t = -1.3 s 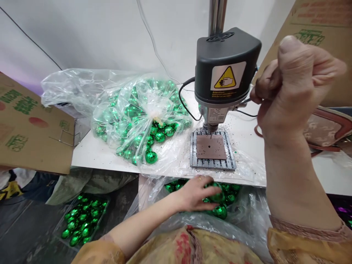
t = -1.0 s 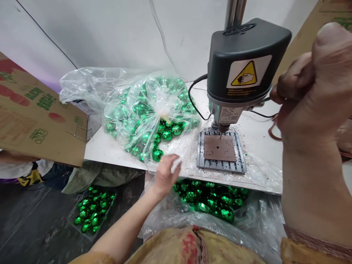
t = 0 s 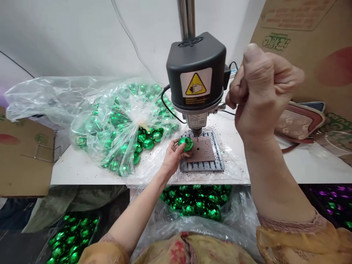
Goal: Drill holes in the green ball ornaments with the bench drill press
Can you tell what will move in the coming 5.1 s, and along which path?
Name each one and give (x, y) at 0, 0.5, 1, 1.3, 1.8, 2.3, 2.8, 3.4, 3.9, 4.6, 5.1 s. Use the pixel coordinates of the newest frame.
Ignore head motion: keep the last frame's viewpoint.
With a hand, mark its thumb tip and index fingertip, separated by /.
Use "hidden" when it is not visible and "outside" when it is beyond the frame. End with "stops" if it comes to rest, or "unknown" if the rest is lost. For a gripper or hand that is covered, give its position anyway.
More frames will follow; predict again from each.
green faceted ball ornament: (186, 144) (187, 143) (196, 141) (196, 141) (197, 143) (199, 143) (200, 145) (200, 145) (200, 146) (197, 147) hidden
metal drill press feed lever: (226, 104) (227, 104) (228, 104) (228, 105) (228, 105) (229, 106) (227, 106) (225, 109) (224, 112) (224, 106) (221, 107)
left hand: (186, 143)/(182, 140) (187, 142)/(183, 135) (198, 147)/(191, 135) (199, 148)/(193, 137) (199, 145)/(192, 137) (200, 149)/(193, 136) (203, 151)/(197, 139) (203, 151)/(197, 140) (203, 151)/(197, 140) (202, 153)/(194, 144) (158, 151)/(159, 146)
right hand: (251, 42)/(244, 95) (252, 47)/(245, 98) (251, 47)/(245, 99) (254, 48)/(247, 98) (260, 44)/(244, 98) (255, 55)/(246, 101) (251, 62)/(247, 105) (247, 106)/(247, 133) (238, 124)/(247, 141) (245, 63)/(245, 106) (247, 62)/(238, 104)

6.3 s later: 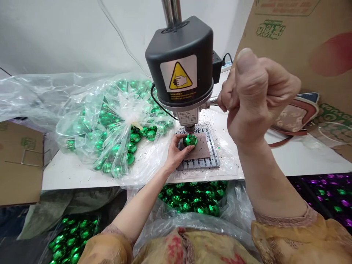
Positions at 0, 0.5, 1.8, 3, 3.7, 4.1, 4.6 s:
green faceted ball ornament: (151, 134) (151, 134) (151, 134) (148, 131) (186, 139) (191, 141) (193, 143)
left hand: (194, 145)/(186, 137) (198, 149)/(191, 137) (198, 149)/(190, 137) (156, 131)/(151, 127) (187, 141)/(181, 132) (193, 146)/(187, 134) (198, 150)/(191, 137)
right hand: (248, 53)/(239, 105) (240, 77)/(241, 119) (231, 80)/(235, 120) (237, 38)/(230, 94) (242, 45)/(237, 98) (242, 47)/(238, 99) (239, 63)/(238, 111)

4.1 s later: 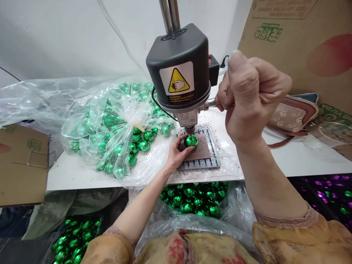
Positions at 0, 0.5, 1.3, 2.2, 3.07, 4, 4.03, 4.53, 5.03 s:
green faceted ball ornament: (191, 142) (193, 144) (192, 143) (185, 168) hidden hidden hidden hidden hidden
green faceted ball ornament: (144, 146) (144, 146) (144, 146) (144, 146) hidden (191, 140) (191, 141) stops
left hand: (194, 146)/(188, 135) (199, 150)/(191, 138) (198, 151)/(190, 139) (194, 178)/(190, 164) unknown
right hand: (233, 55)/(233, 101) (232, 68)/(234, 112) (225, 115)/(236, 136) (230, 55)/(231, 100) (231, 62)/(229, 106) (230, 69)/(234, 113) (229, 70)/(234, 114) (231, 77)/(237, 117) (234, 102)/(238, 128)

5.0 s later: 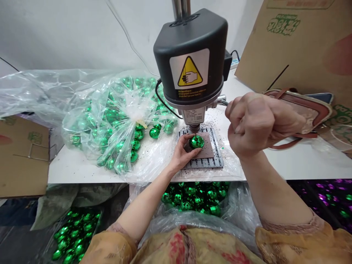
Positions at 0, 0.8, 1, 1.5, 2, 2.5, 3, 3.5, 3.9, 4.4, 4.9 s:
green faceted ball ornament: (155, 133) (155, 133) (155, 133) (155, 133) (153, 133) (183, 146) (195, 142) (197, 142) stops
left hand: (201, 148)/(193, 136) (201, 149)/(194, 137) (201, 148)/(192, 138) (181, 209)/(183, 203) (160, 135)/(157, 128) (185, 145)/(180, 138) (198, 145)/(193, 134) (200, 147)/(194, 135) stops
right hand: (253, 98)/(250, 127) (230, 129)/(247, 144) (248, 67)/(251, 113) (264, 65)/(259, 119) (256, 72)/(247, 117) (253, 76)/(248, 118) (259, 73)/(250, 119) (256, 74)/(252, 119) (255, 84)/(252, 123) (243, 112)/(251, 134) (231, 127)/(244, 141)

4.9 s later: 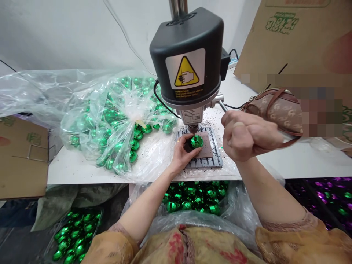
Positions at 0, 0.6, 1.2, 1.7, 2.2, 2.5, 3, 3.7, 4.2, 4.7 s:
green faceted ball ornament: (197, 142) (189, 172) hidden hidden hidden hidden hidden hidden hidden hidden
green faceted ball ornament: (147, 128) (147, 128) (147, 128) (150, 130) (179, 143) (188, 140) (195, 143) (196, 143) (196, 142) (193, 144)
metal drill press feed lever: (223, 107) (222, 102) (218, 102) (217, 101) (220, 100) (222, 101) (222, 101) (222, 103) (222, 104) (222, 98)
left hand: (201, 148)/(194, 136) (194, 175)/(191, 163) (167, 190)/(174, 188) (153, 135)/(153, 128) (177, 140)/(174, 134) (191, 141)/(184, 133) (200, 148)/(193, 135) (201, 149)/(194, 136) (201, 149)/(194, 136) (200, 149)/(190, 139)
right hand: (229, 127)/(243, 141) (252, 37)/(247, 95) (255, 44)/(239, 95) (256, 50)/(252, 106) (256, 50)/(241, 102) (257, 51)/(244, 105) (257, 51)/(247, 105) unknown

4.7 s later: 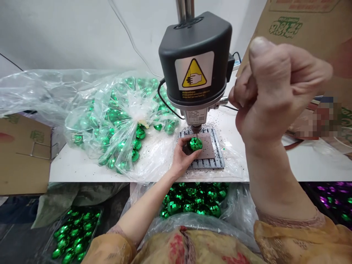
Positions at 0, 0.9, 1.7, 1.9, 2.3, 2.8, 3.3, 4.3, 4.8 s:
green faceted ball ornament: (158, 126) (158, 126) (149, 134) (163, 144) (186, 140) (193, 141) (197, 143) stops
metal drill press feed lever: (228, 99) (223, 102) (223, 102) (226, 102) (230, 100) (231, 100) (229, 98) (226, 105) (227, 107)
left hand: (202, 150)/(192, 140) (161, 161)/(161, 162) (140, 127)/(147, 124) (155, 133)/(165, 135) (188, 141)/(182, 134) (198, 144)/(192, 134) (202, 148)/(195, 136) stops
right hand: (255, 45)/(250, 99) (261, 46)/(260, 103) (263, 53)/(256, 109) (256, 57)/(248, 104) (269, 45)/(249, 104) (272, 43)/(251, 102) (262, 52)/(249, 103) (238, 118)/(250, 139) (230, 127)/(245, 145)

